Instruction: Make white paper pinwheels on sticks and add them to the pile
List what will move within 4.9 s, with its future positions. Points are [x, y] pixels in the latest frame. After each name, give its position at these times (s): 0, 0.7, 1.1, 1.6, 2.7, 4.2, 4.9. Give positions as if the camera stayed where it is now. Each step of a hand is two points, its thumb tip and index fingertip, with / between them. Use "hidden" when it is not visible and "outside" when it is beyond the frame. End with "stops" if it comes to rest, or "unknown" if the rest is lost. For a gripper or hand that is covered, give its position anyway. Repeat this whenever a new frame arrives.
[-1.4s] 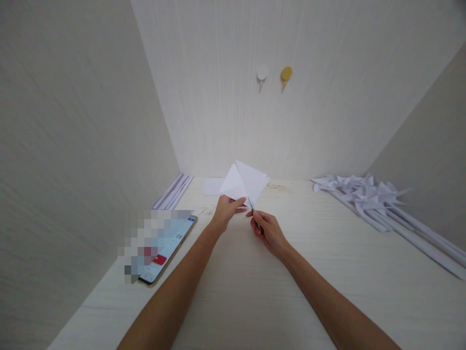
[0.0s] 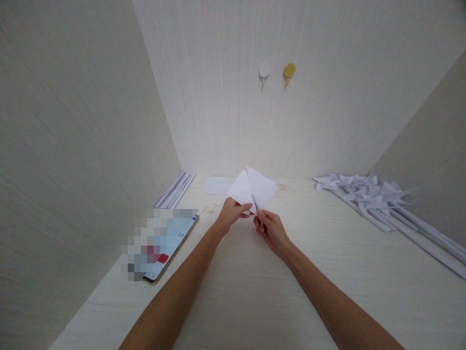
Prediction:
creased white paper square: [252, 188] [251, 188] [250, 188] [245, 192] [239, 179] [240, 179] [237, 182]
left hand: [254, 205]/[253, 205] [255, 205]/[252, 203] [256, 205]/[251, 202] [233, 191]/[230, 195] [247, 194]/[245, 194] [248, 196]/[246, 196] [242, 192]/[239, 187]
right hand: [256, 210]/[257, 220] [256, 210]/[257, 221] [256, 210]/[258, 222] [253, 213]/[253, 224] [255, 210]/[248, 216] stops

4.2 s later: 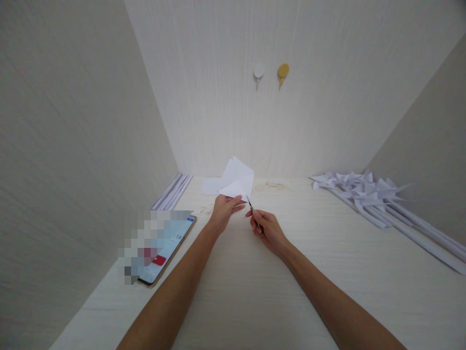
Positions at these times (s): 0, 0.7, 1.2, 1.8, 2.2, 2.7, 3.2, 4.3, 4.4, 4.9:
creased white paper square: [237, 179] [234, 183] [238, 184] [241, 185] [243, 186] [245, 187] [244, 189] [245, 204] [245, 205] [246, 195]
small thread snips: [253, 213] [252, 214] [252, 214] [253, 213] [254, 212] [254, 213] [254, 213] [268, 207] [270, 207] [263, 208]
left hand: [244, 196]/[243, 196] [238, 192]/[235, 188] [243, 196]/[240, 193] [246, 198]/[241, 197] [249, 200]/[245, 198] [250, 201]/[247, 200] [250, 202]/[246, 199] [250, 205]/[251, 204] [250, 206]/[251, 206] [256, 207]/[248, 210]
right hand: [252, 211]/[248, 217] [250, 212]/[246, 219] [250, 211]/[247, 218] [252, 211]/[247, 217] [252, 210]/[249, 217] [252, 210]/[251, 219] [252, 210]/[253, 221] [266, 202]/[259, 210] [268, 200]/[262, 211] [253, 209]/[260, 219]

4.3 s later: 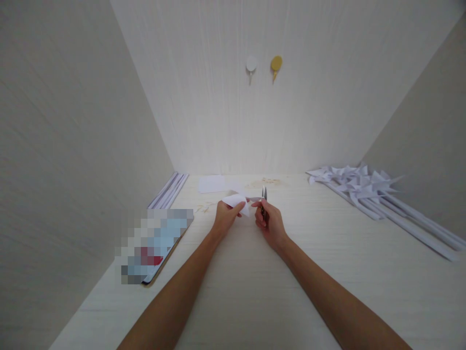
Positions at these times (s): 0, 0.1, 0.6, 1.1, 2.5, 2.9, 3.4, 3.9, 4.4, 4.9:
creased white paper square: [241, 201] [241, 202] [242, 192] [236, 189] [238, 192] [238, 192] [239, 191] [240, 192] [239, 194] [234, 193]
right hand: [262, 198]/[255, 207] [264, 197]/[259, 208] [249, 206]/[257, 215] [245, 215]/[247, 212] [250, 205]/[253, 215] [248, 208]/[255, 215] [247, 210]/[255, 217] [246, 213]/[256, 218] [246, 213]/[256, 218] [247, 210]/[250, 212]

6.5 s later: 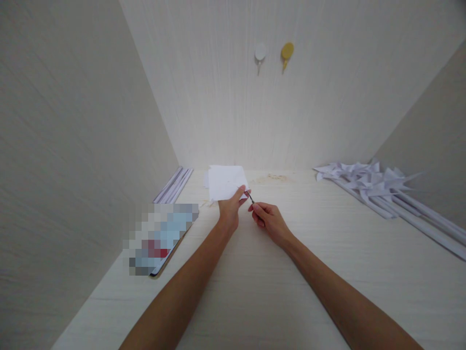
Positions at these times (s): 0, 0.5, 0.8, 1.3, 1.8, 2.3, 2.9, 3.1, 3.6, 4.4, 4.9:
creased white paper square: [227, 183] [227, 184] [223, 184] [242, 186] [249, 190] [249, 189] [246, 190] [233, 184] [240, 187] [243, 189] [244, 191]
small thread snips: [254, 204] [254, 204] [259, 201] [263, 200] [269, 198] [287, 195] [264, 202] [262, 203] [267, 202] stops
left hand: [245, 187]/[238, 183] [244, 187]/[238, 182] [239, 187]/[235, 184] [256, 199]/[251, 192] [240, 191]/[239, 191] [251, 199]/[249, 197] [257, 198]/[253, 196] [249, 194]/[243, 193] [255, 196]/[250, 196] [257, 199]/[253, 197] [256, 198]/[252, 199]
right hand: [252, 205]/[249, 212] [251, 205]/[250, 213] [254, 203]/[252, 208] [253, 204]/[259, 213] [259, 202]/[265, 208] [273, 195]/[275, 198] [255, 204]/[260, 214] [253, 206]/[256, 214] [254, 206]/[254, 207] [255, 202]/[257, 210] [258, 200]/[256, 209]

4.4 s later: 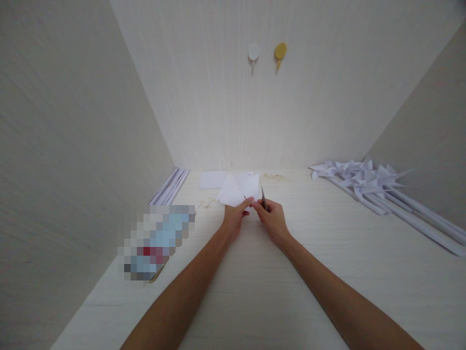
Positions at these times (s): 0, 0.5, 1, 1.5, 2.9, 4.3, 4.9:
creased white paper square: [239, 189] [240, 191] [231, 186] [227, 179] [227, 179] [249, 186] [242, 183]
small thread snips: [264, 200] [266, 199] [261, 200] [251, 204] [251, 205] [284, 195] [268, 199]
left hand: [253, 199]/[249, 196] [252, 198]/[248, 198] [245, 192]/[241, 193] [241, 184]/[239, 183] [241, 186]/[239, 186] [248, 195]/[249, 196] [252, 195]/[249, 192]
right hand: [251, 202]/[254, 210] [254, 200]/[253, 208] [257, 197]/[252, 202] [248, 204]/[243, 209] [248, 204]/[244, 210] [265, 196]/[275, 203] [252, 202]/[254, 205]

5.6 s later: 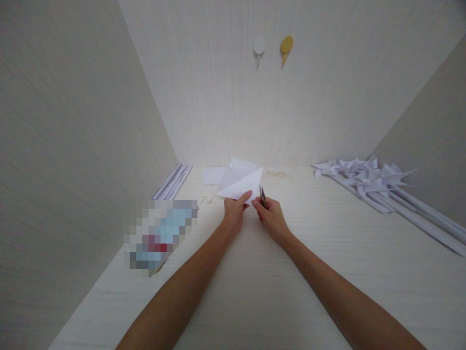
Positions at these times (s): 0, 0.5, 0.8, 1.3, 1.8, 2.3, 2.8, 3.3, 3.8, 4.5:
creased white paper square: [240, 180] [240, 181] [222, 178] [238, 180] [244, 184] [245, 184] [244, 181] [243, 183] [225, 171] [227, 171]
small thread snips: [263, 197] [263, 198] [262, 198] [267, 196] [267, 196] [269, 196] [269, 196] [269, 195] [257, 200] [252, 201]
left hand: [253, 191]/[249, 189] [252, 192]/[247, 189] [238, 185]/[232, 184] [250, 191]/[245, 189] [253, 193]/[247, 193] [255, 195]/[249, 192] [253, 193]/[249, 186] [254, 196]/[249, 193] [241, 178]/[236, 177] [242, 180]/[238, 178]
right hand: [252, 201]/[257, 209] [252, 201]/[256, 210] [251, 202]/[250, 207] [251, 202]/[252, 204] [250, 202]/[252, 204] [252, 199]/[255, 204] [252, 200]/[256, 203] [252, 201]/[258, 204] [256, 196]/[247, 200] [249, 201]/[248, 209]

